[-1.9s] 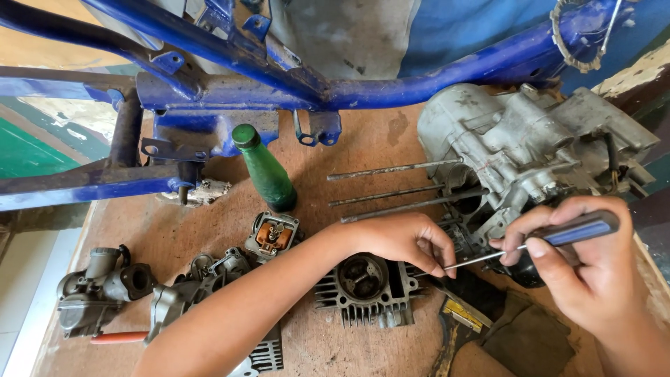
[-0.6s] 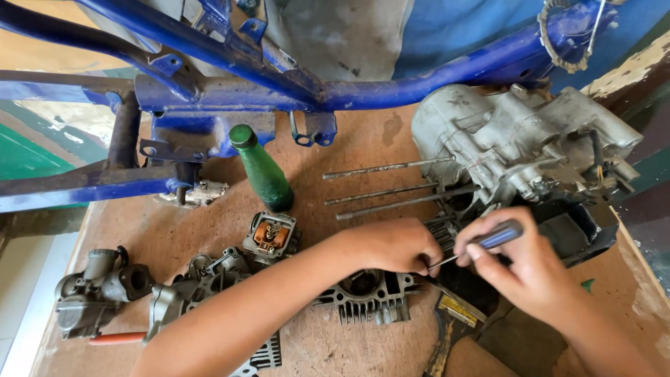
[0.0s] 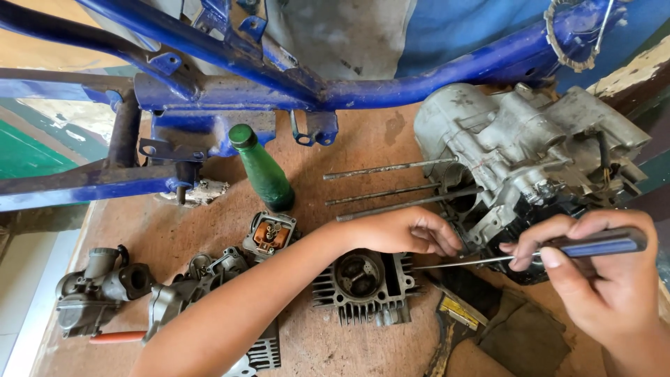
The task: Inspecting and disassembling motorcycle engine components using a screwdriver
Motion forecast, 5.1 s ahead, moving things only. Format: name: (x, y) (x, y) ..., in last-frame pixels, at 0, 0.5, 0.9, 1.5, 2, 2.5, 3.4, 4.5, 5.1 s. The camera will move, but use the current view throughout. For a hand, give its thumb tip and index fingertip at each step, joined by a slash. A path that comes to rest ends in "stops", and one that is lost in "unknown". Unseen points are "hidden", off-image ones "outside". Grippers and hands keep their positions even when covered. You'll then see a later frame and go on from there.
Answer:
blue-handled screwdriver: (560, 250) (514, 234) (499, 238) (506, 240) (516, 251) (529, 252) (506, 237) (548, 235) (501, 236)
left hand: (431, 252)/(457, 250) (436, 269)/(457, 274) (442, 269)/(461, 266) (445, 270)/(454, 271) (441, 271)/(457, 270) (442, 275)/(456, 273) (444, 268)/(458, 263) (423, 253)/(465, 242) (423, 255)/(462, 249)
right hand: (548, 259)/(584, 228) (504, 243)/(523, 215) (467, 248)/(486, 230) (475, 247)/(493, 233) (481, 256)/(499, 248) (490, 254)/(504, 252) (468, 238)/(485, 229) (506, 241)/(536, 226) (469, 244)/(490, 228)

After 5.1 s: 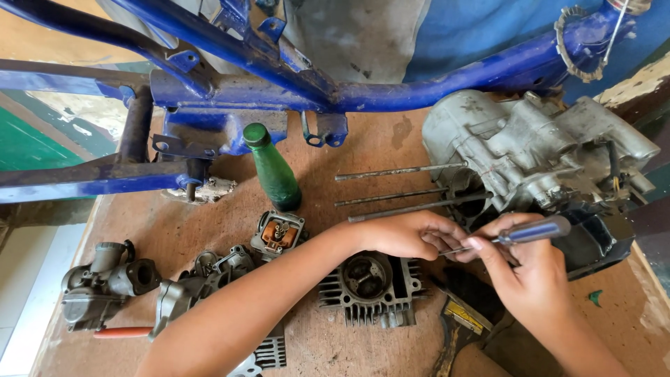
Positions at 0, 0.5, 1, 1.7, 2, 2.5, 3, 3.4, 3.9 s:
blue-handled screwdriver: (509, 238) (524, 253) (513, 227) (482, 206) (493, 210) (502, 213) (508, 222) stops
left hand: (429, 255)/(468, 250) (419, 253)/(470, 247) (428, 253)/(465, 253) (450, 255)/(469, 253) (451, 251)/(467, 254) (447, 249)/(467, 255) (450, 259)/(469, 259) stops
right hand: (477, 245)/(498, 230) (488, 249)/(516, 238) (478, 236)/(500, 219) (458, 219)/(468, 198) (462, 218)/(477, 204) (476, 224)/(491, 206) (480, 219)/(499, 206) (478, 234)/(498, 219) (478, 232)/(497, 218)

